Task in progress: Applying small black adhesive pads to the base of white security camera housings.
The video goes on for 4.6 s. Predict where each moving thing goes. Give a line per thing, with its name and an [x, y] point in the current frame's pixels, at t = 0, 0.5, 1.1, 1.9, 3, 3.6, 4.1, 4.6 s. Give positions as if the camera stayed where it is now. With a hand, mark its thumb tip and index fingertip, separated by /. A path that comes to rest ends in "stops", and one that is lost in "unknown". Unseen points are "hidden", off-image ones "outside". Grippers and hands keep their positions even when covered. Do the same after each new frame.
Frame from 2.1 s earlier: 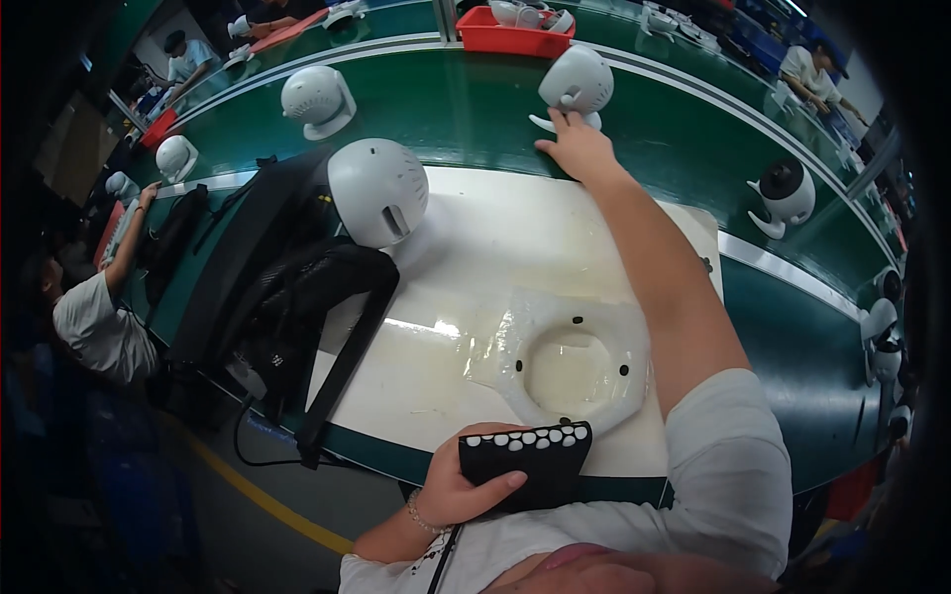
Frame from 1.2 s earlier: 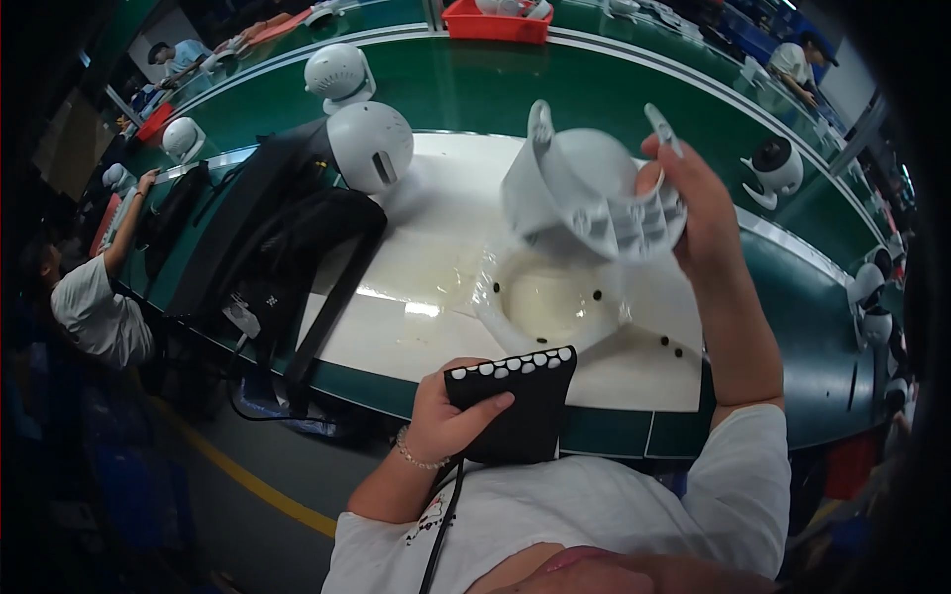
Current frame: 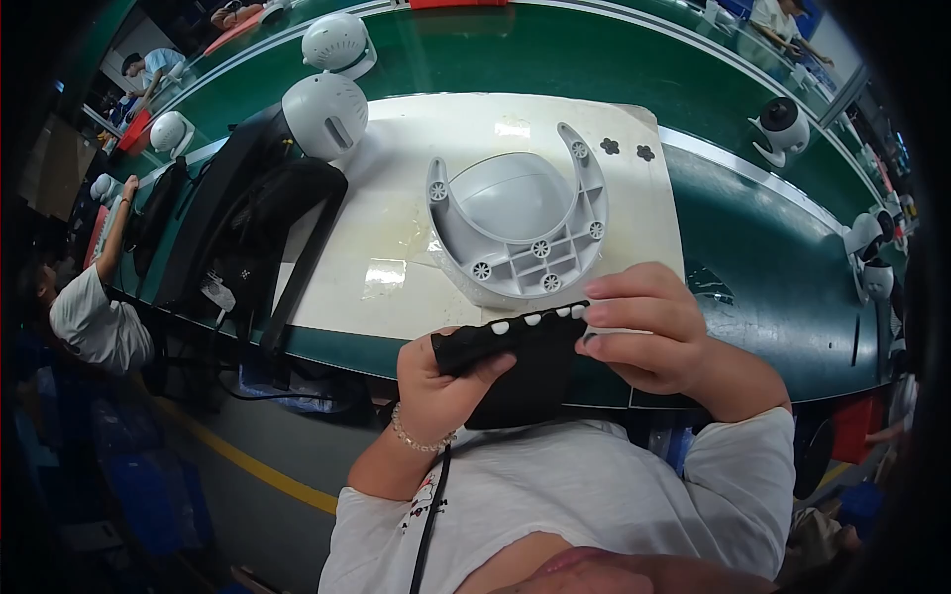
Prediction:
left hand: [511, 356]/[493, 347] [517, 364]/[496, 362] [519, 364]/[497, 363] [511, 348]/[494, 330] [505, 335]/[490, 317] [512, 332]/[497, 318] stops
right hand: [592, 346]/[598, 339] [575, 353]/[581, 345] [565, 350]/[583, 340] [606, 160]/[615, 67] [622, 278]/[622, 241] [569, 271]/[566, 257] [568, 273]/[563, 259] [567, 324]/[566, 254]

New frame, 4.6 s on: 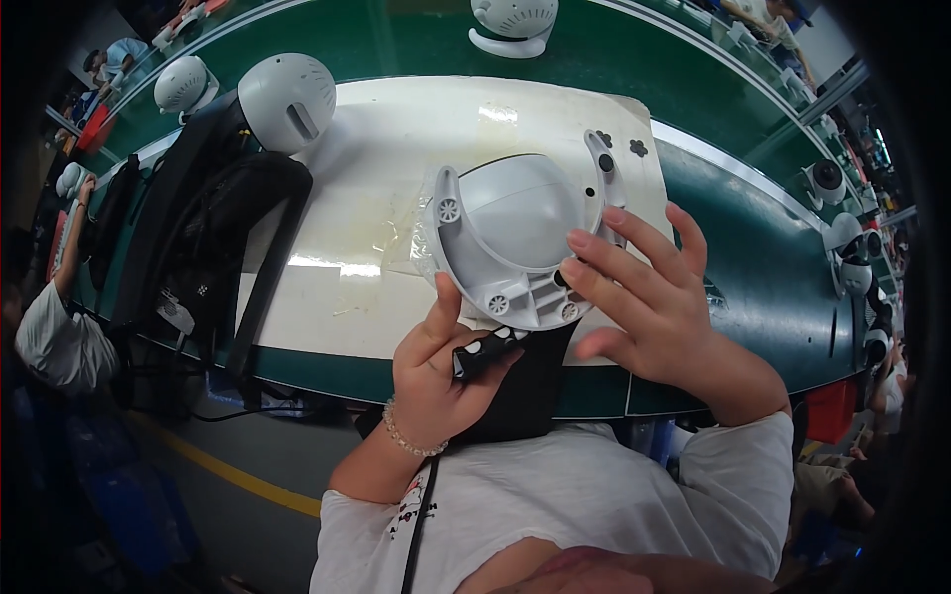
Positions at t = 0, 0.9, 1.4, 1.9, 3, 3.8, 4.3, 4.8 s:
white security camera housing: [522, 236] [529, 236] [529, 236] [529, 236] [517, 233] [491, 245] [403, 268] [623, 216]
small black adhesive pad: hidden hidden [575, 453] [651, 258] [559, 225] [539, 249] [456, 211] hidden
left hand: [504, 350]/[489, 337] [508, 389]/[498, 372] [508, 392]/[510, 371] [511, 367]/[497, 350] [510, 343]/[503, 332] [507, 342]/[501, 331] [514, 345]/[502, 333] [503, 342]/[481, 330]
right hand: [575, 345]/[573, 267] [542, 420]/[539, 424] [534, 438]/[549, 462] [597, 328]/[631, 279] [546, 312]/[565, 231] [549, 313]/[531, 276] [486, 216]/[479, 196] [610, 187]/[588, 190]

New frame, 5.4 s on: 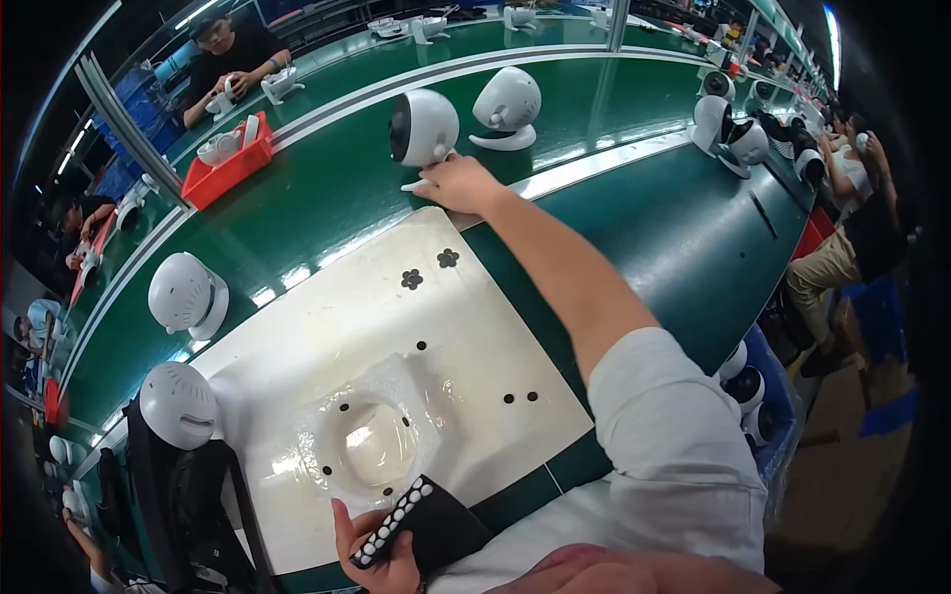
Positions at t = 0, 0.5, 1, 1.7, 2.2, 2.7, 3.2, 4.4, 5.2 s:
black sheet of adhesive pads: [426, 529] [425, 525] [415, 538] [437, 544] [429, 552] [447, 541] [452, 543] [450, 528] [454, 526]
white security camera housing: [423, 131] [486, 139] stops
white security camera housing: [508, 104] [529, 105] [311, 440] [363, 456] [351, 465] stops
small black adhesive pad: hidden hidden hidden hidden hidden hidden [467, 576] [435, 502] [380, 435]
left hand: [401, 527]/[340, 501] [396, 534]/[334, 504] [383, 531]/[364, 520] [420, 547]/[408, 545] [426, 552]/[394, 539] [439, 542]/[417, 547] [448, 541]/[427, 547] [439, 519]/[414, 519] [439, 514]/[415, 514]
right hand: [418, 189]/[425, 185] [512, 139]/[518, 138] [324, 374]/[329, 371] [369, 414]/[377, 412] [472, 528]/[446, 520] [470, 522]/[462, 513] [472, 541]/[462, 556] [455, 494]/[419, 508] [424, 470]/[382, 428]

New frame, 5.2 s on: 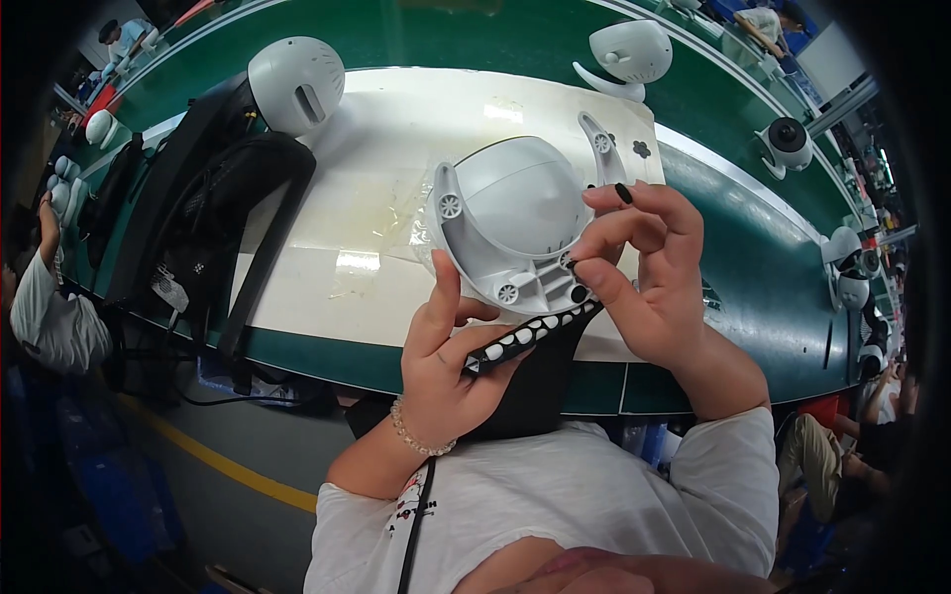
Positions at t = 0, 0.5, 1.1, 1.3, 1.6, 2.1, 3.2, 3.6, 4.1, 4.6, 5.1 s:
black sheet of adhesive pads: [535, 365] [532, 364] [534, 362] [534, 361] [535, 361] [523, 367] [518, 393] [531, 377] [539, 381] [537, 388] [525, 377]
small black adhesive pad: [624, 193] [614, 260] [633, 213] [617, 231] [617, 232] [606, 231] [618, 234] [618, 234] [618, 234] [618, 234] hidden
left hand: [521, 345]/[511, 325] [509, 341]/[500, 329] [513, 341]/[499, 327] [513, 341]/[501, 327] [509, 341]/[502, 329] [501, 339]/[488, 325] [511, 378]/[496, 362] [522, 381]/[503, 363] [526, 380]/[514, 368] [520, 385]/[522, 369] [522, 348]/[501, 326]
right hand: [586, 274]/[622, 192] [613, 286]/[623, 258] [624, 237]/[631, 203] [627, 241]/[627, 230] [637, 251]/[630, 231] [651, 228]/[622, 206] [578, 377]/[577, 357] [585, 398]/[581, 396] [579, 410]/[592, 421] [557, 417]/[576, 419] [534, 302]/[541, 226]

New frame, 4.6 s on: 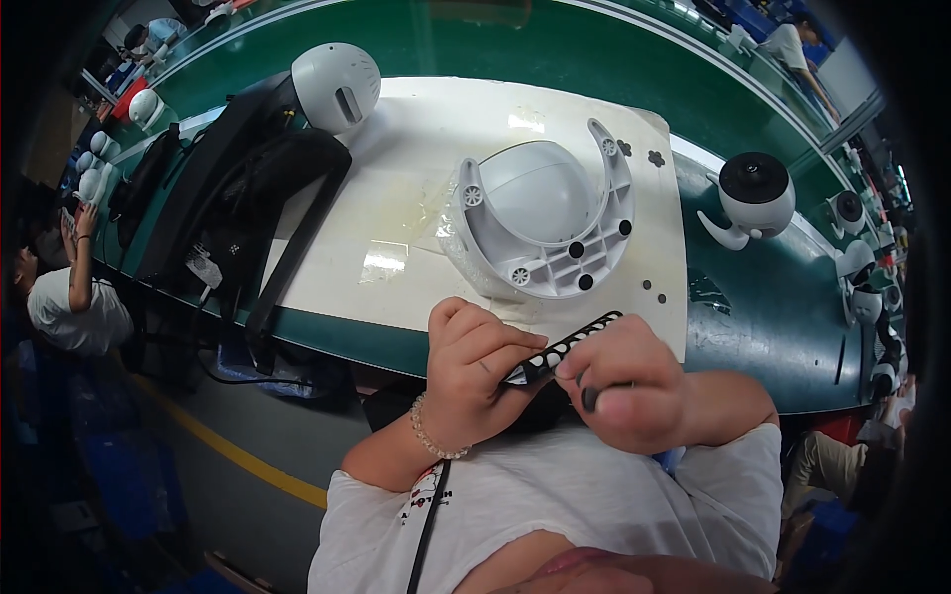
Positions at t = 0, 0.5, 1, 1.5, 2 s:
black sheet of adhesive pads: [550, 374] [539, 364] [529, 367] [541, 357] hidden
white security camera housing: [542, 211] [531, 208] [520, 210] [512, 219] [500, 210]
left hand: [534, 372]/[536, 354] [538, 337]/[519, 314] stops
right hand: [566, 397]/[581, 386] [549, 288]/[554, 213] [540, 338]/[512, 340] [510, 219]/[520, 94] [540, 231]/[490, 195]

